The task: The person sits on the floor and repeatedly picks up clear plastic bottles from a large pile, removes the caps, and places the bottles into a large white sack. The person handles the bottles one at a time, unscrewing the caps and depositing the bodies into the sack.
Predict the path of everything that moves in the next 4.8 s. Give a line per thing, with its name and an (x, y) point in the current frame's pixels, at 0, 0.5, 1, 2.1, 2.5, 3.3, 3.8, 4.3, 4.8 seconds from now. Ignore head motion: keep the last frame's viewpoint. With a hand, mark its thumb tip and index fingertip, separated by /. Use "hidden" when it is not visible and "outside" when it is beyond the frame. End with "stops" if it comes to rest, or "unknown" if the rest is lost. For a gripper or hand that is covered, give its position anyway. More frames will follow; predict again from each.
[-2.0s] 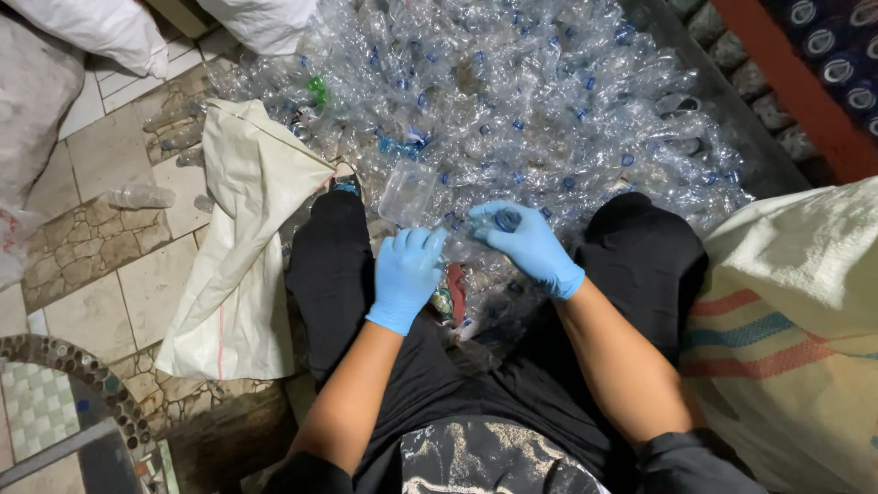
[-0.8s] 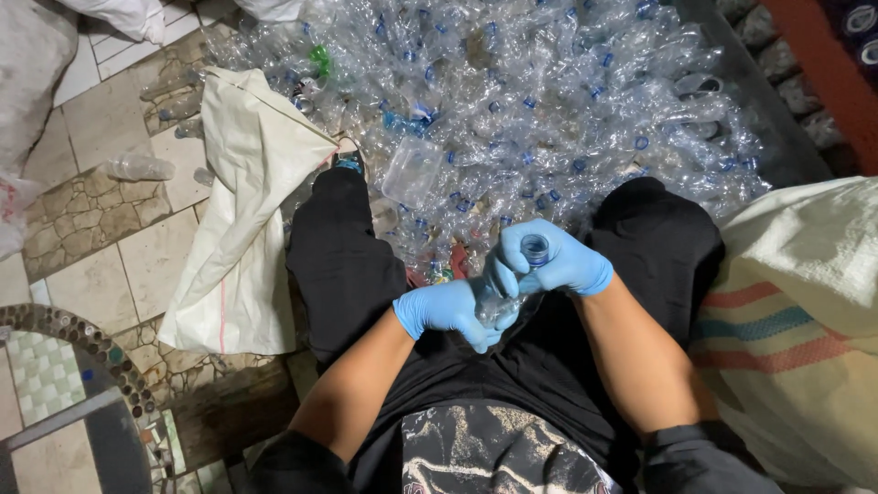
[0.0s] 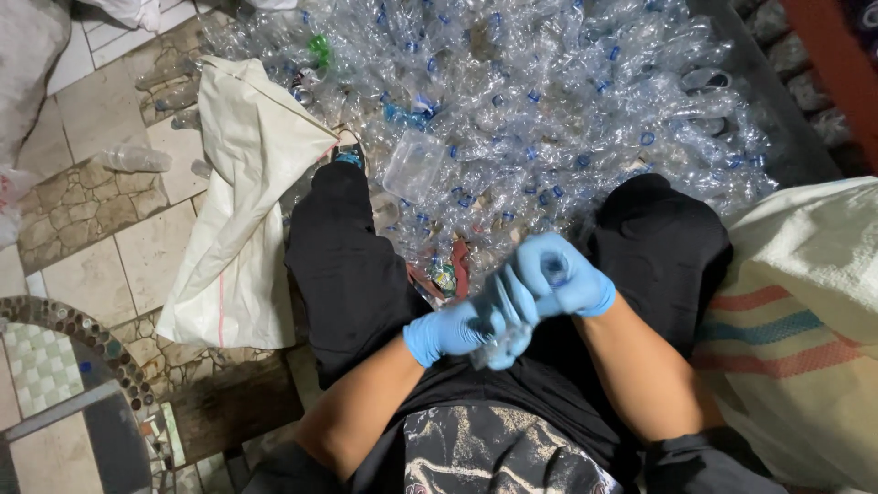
clear plastic bottle: (520, 316) (502, 301) (572, 262) outside hidden hidden hidden hidden hidden
left hand: (504, 321)/(532, 310) (473, 260)/(514, 283) (479, 218)/(495, 228) (540, 264)/(541, 256) (531, 264)/(533, 257) (532, 267)/(530, 261) (515, 183)/(518, 169) (485, 133)/(464, 99) (485, 125)/(462, 93)
right hand: (526, 329)/(541, 299) (507, 304)/(528, 277) (551, 247)/(565, 237) outside outside outside outside (557, 186)/(572, 168) (564, 183)/(563, 160)

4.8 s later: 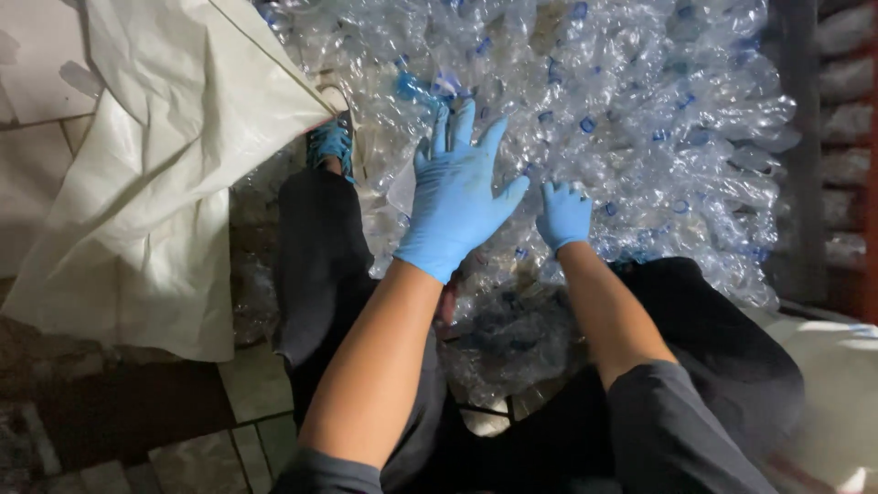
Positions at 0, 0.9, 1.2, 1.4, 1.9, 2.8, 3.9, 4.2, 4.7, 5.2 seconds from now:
clear plastic bottle: hidden (554, 254) (547, 258) (567, 192) (538, 233) (523, 250) (844, 360) outside outside outside
left hand: (521, 183)/(500, 122) (544, 264)/(516, 276) (531, 256)/(520, 274) (530, 236)/(516, 170) (497, 247)/(508, 224) (500, 253)/(495, 234) (488, 249)/(473, 213) (475, 248)/(470, 212) (465, 248)/(458, 226) (465, 251)/(458, 229)
right hand: (542, 218)/(549, 193) (560, 259)/(576, 228) (561, 264)/(578, 237) (572, 221)/(599, 196) (556, 268)/(567, 248) (549, 284)/(555, 243) (819, 374)/(875, 353) outside outside outside

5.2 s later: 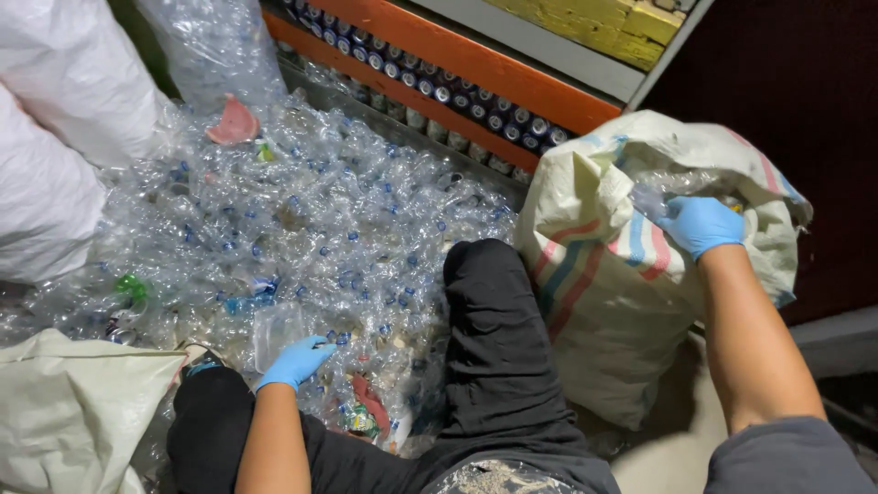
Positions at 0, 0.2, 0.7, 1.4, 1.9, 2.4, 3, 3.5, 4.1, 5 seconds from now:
clear plastic bottle: hidden hidden hidden hidden (278, 311) (353, 385) (348, 349) (358, 386) (339, 346) (431, 247)
left hand: (331, 347)/(324, 341) (335, 346)/(320, 332) (339, 334)/(312, 310) (325, 316)/(328, 329) (304, 303)/(305, 306) (362, 416)/(381, 413) (360, 384)/(353, 370) (348, 403)/(368, 401) (342, 384)/(333, 382) (415, 298)/(398, 252)
right hand: (653, 215)/(672, 210) (660, 195)/(674, 193) (390, 223)/(378, 195) (362, 314)/(351, 300) (292, 329)/(284, 304) (354, 365)/(309, 356) (328, 329)/(329, 322) (347, 360)/(337, 352) (321, 318)/(319, 314) (394, 249)/(379, 239)

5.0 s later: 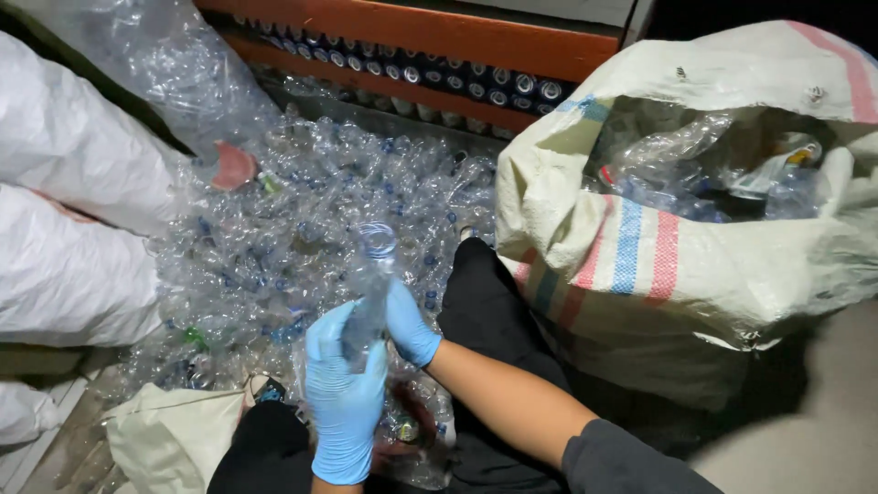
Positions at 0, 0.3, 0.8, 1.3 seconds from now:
clear plastic bottle: (368, 299) (658, 143) (664, 137) hidden
left hand: (382, 344)/(345, 306) (552, 217)/(566, 143) (489, 270)/(458, 204) (281, 335)/(225, 328)
right hand: (381, 277)/(370, 268) (389, 265)/(382, 254) (381, 327)/(380, 312) (404, 408)/(401, 394)

